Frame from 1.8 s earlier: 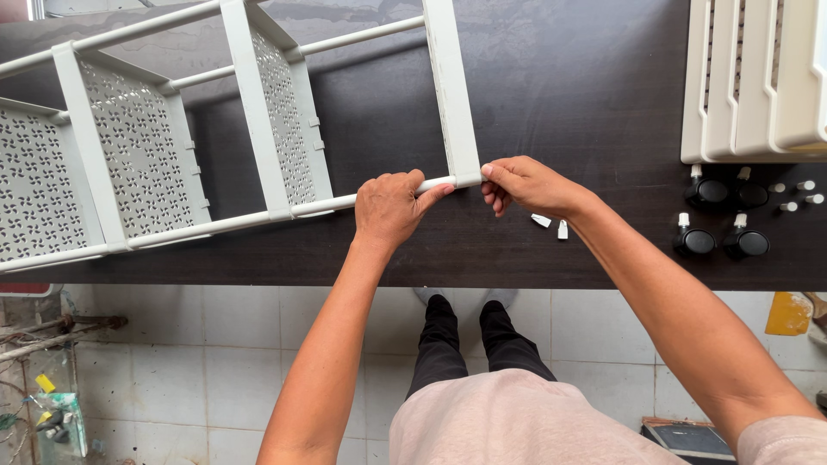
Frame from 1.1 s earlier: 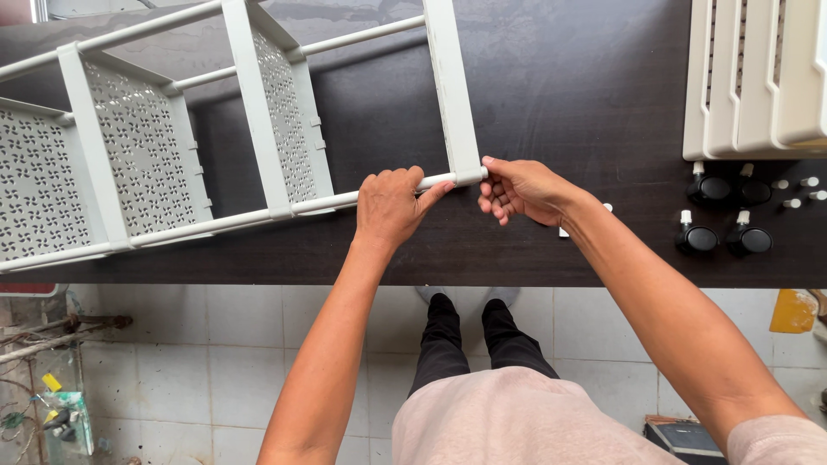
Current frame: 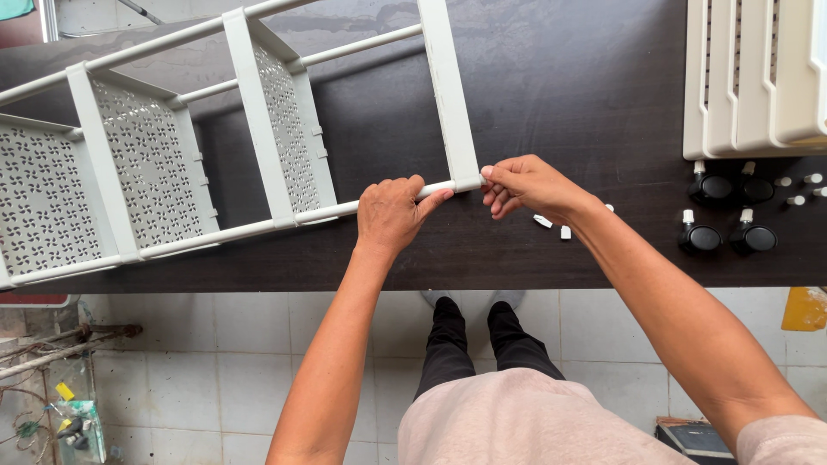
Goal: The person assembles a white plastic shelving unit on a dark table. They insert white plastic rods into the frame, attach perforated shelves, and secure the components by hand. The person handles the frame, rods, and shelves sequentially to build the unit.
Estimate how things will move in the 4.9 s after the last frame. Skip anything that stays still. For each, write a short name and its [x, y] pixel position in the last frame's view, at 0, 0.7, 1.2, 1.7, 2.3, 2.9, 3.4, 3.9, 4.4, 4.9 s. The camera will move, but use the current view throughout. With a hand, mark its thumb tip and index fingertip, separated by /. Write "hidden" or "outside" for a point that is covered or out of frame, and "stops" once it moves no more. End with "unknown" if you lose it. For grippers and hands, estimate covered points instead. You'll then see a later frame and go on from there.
white plastic shelving frame: [203, 161] [207, 161] [207, 160] [223, 164] [268, 145] [248, 161] [218, 161] [197, 161] [196, 162] [209, 162]
small white end cap: [485, 178] [484, 179] [484, 179] [528, 169] [636, 210] [613, 226] stops
left hand: [452, 195]/[412, 208] [453, 195]/[414, 209] [454, 193]/[414, 207] [455, 194]/[414, 206] [451, 194]/[412, 210] [453, 195]/[413, 209] [450, 196]/[411, 209] [434, 197]/[411, 197] [405, 203]/[373, 211] [411, 205]/[374, 217]
right hand: [485, 168]/[483, 193] [485, 183]/[481, 185] [486, 173]/[479, 178] [523, 174]/[525, 167] [630, 211]/[634, 204] [611, 230]/[625, 214] [529, 179]/[540, 154] [464, 189]/[458, 157] [469, 187]/[465, 156] [469, 174]/[479, 145]

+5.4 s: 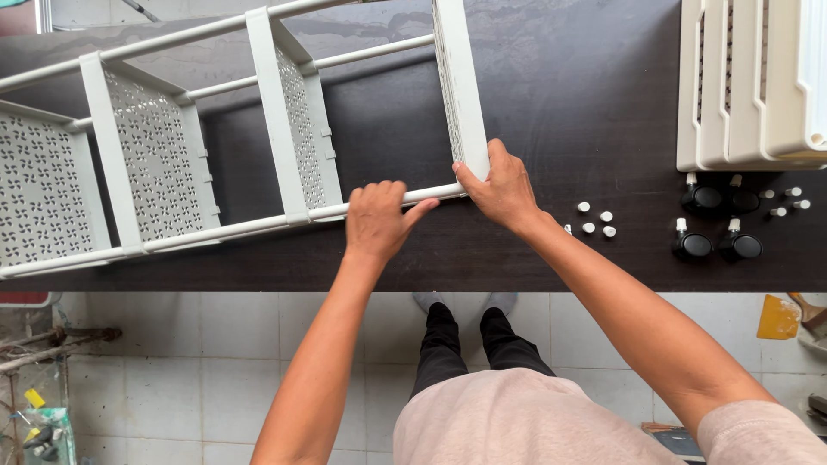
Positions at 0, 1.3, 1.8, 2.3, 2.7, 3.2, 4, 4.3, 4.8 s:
white plastic shelving frame: [213, 145] [219, 153] [211, 146] [209, 158] [199, 175] [198, 142] [194, 111] [189, 109] [197, 104]
white perforated shelf tray: [460, 93] [463, 96] [463, 86] [485, 112] [502, 131] [501, 105] [492, 91] [494, 84] [492, 71]
left hand: [438, 203]/[397, 209] [453, 200]/[407, 207] [415, 206]/[370, 211] [406, 199]/[348, 210] [400, 120]/[325, 146] [390, 31]/[315, 64] [432, 100]/[390, 95] [467, 155]/[402, 167] [468, 134]/[407, 151]
right hand: [457, 165]/[481, 166] [465, 164]/[487, 163] [482, 175]/[488, 192] [502, 165]/[500, 183] [532, 68]/[510, 116] outside/[510, 46] outside/[491, 22] outside/[493, 10] [481, 89]/[503, 102]

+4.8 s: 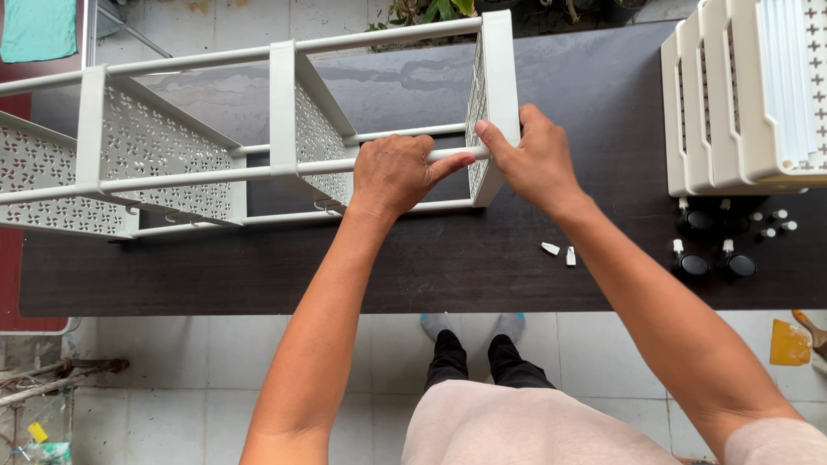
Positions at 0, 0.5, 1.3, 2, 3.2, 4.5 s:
white plastic shelving frame: [239, 136] [236, 140] [230, 134] [230, 139] [252, 165] [263, 152]
white perforated shelf tray: [492, 108] [494, 109] [494, 100] [494, 106] [507, 145] [493, 123]
left hand: [472, 162]/[418, 177] [474, 169]/[418, 184] [470, 164]/[412, 171] [411, 177]/[353, 189] [409, 65]/[368, 69] [464, 195]/[444, 169]
right hand: [483, 124]/[503, 134] [484, 134]/[506, 139] [488, 124]/[502, 125] [501, 166]/[490, 166] [515, 139]/[506, 140] [501, 94]/[495, 101]

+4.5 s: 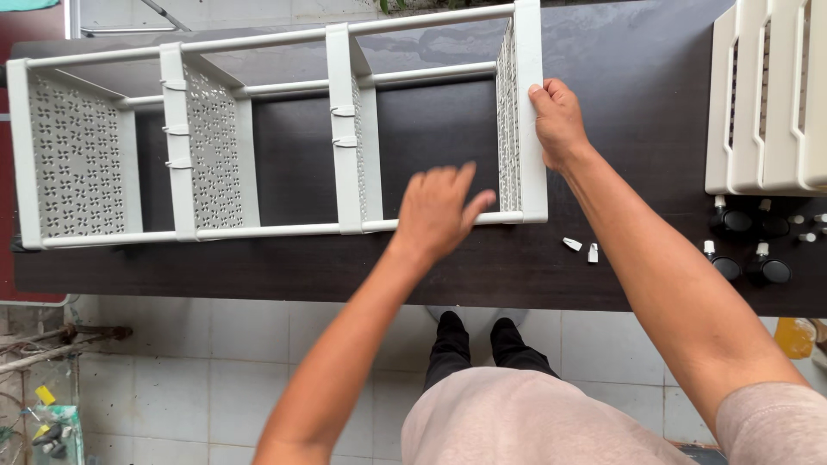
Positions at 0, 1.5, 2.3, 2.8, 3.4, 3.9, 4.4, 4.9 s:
white plastic shelving frame: [271, 139] [267, 150] [270, 149] [268, 152] [274, 154] stops
left hand: [493, 197]/[471, 167] [487, 229]/[444, 235] [491, 227]/[446, 232] [491, 225]/[446, 232] [493, 228]/[448, 234] [493, 228]/[451, 236] [495, 227]/[465, 223] [494, 225]/[463, 226]
right hand: [533, 83]/[526, 90] [508, 195]/[520, 186] [512, 196]/[522, 185] [511, 191]/[525, 185] [518, 195]/[526, 179] stops

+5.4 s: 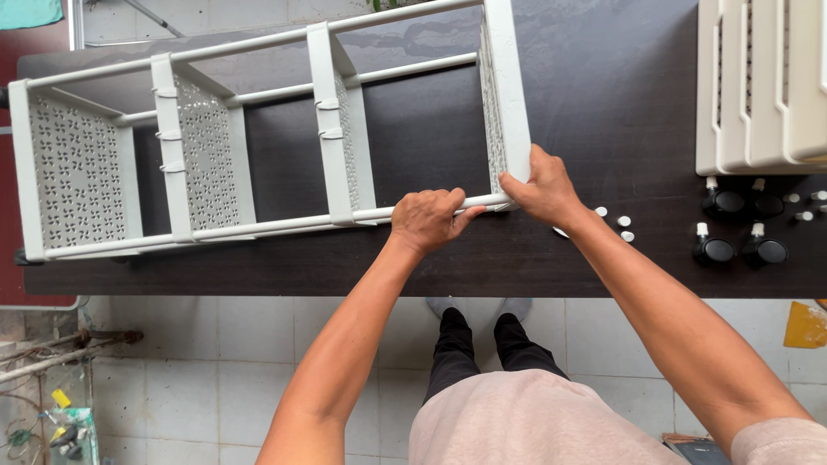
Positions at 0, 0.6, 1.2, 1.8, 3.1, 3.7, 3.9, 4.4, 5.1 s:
white plastic shelving frame: [258, 145] [254, 143] [260, 144] [254, 140] [233, 117] [231, 106] stops
white perforated shelf tray: [504, 101] [501, 98] [500, 100] [507, 100] [529, 44] [523, 46] [520, 48] [526, 59] [546, 66]
left hand: [482, 206]/[448, 212] [474, 202]/[444, 205] [452, 215]/[424, 199] [414, 209]/[369, 217] [400, 11]/[354, 34] [402, 31]/outside [458, 141]/[409, 133] [453, 127]/[402, 143] [438, 137]/[390, 120]
right hand: [502, 174]/[511, 161] [504, 163]/[517, 159] [530, 174]/[528, 187] [527, 191]/[519, 195] outside/[538, 12] [538, 9]/[534, 16] [534, 12]/[528, 18] [550, 27]/[541, 29] [584, 41]/[567, 49]

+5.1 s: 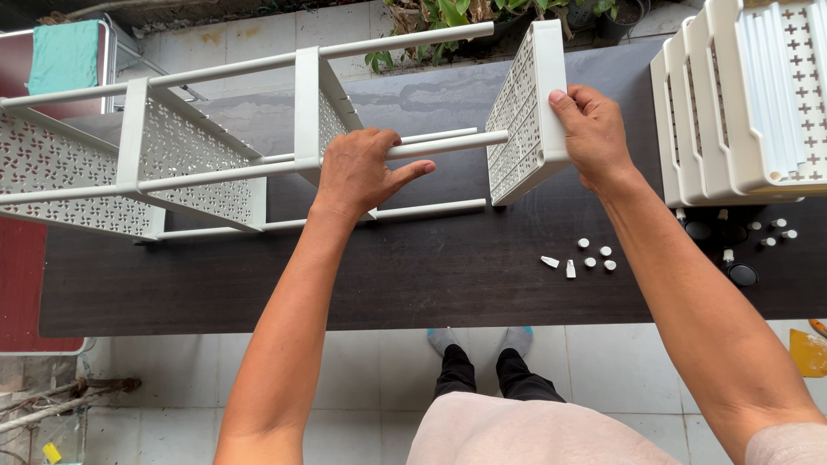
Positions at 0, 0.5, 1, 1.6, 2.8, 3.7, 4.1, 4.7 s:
white perforated shelf tray: [527, 114] [547, 118] [553, 124] [570, 118] [593, 191] [572, 149] stops
left hand: [436, 172]/[394, 158] [427, 162]/[385, 171] [422, 158]/[376, 181] [420, 150]/[384, 162] [531, 230]/[525, 190] [527, 186]/[521, 160] [530, 185]/[520, 158] [543, 184]/[515, 161]
right hand: [558, 95]/[544, 101] [584, 103]/[569, 112] [586, 111]/[571, 119] [594, 119]/[579, 125] [687, 223]/[744, 186] [623, 172]/[626, 150] [617, 170]/[623, 149] [618, 166]/[635, 145]

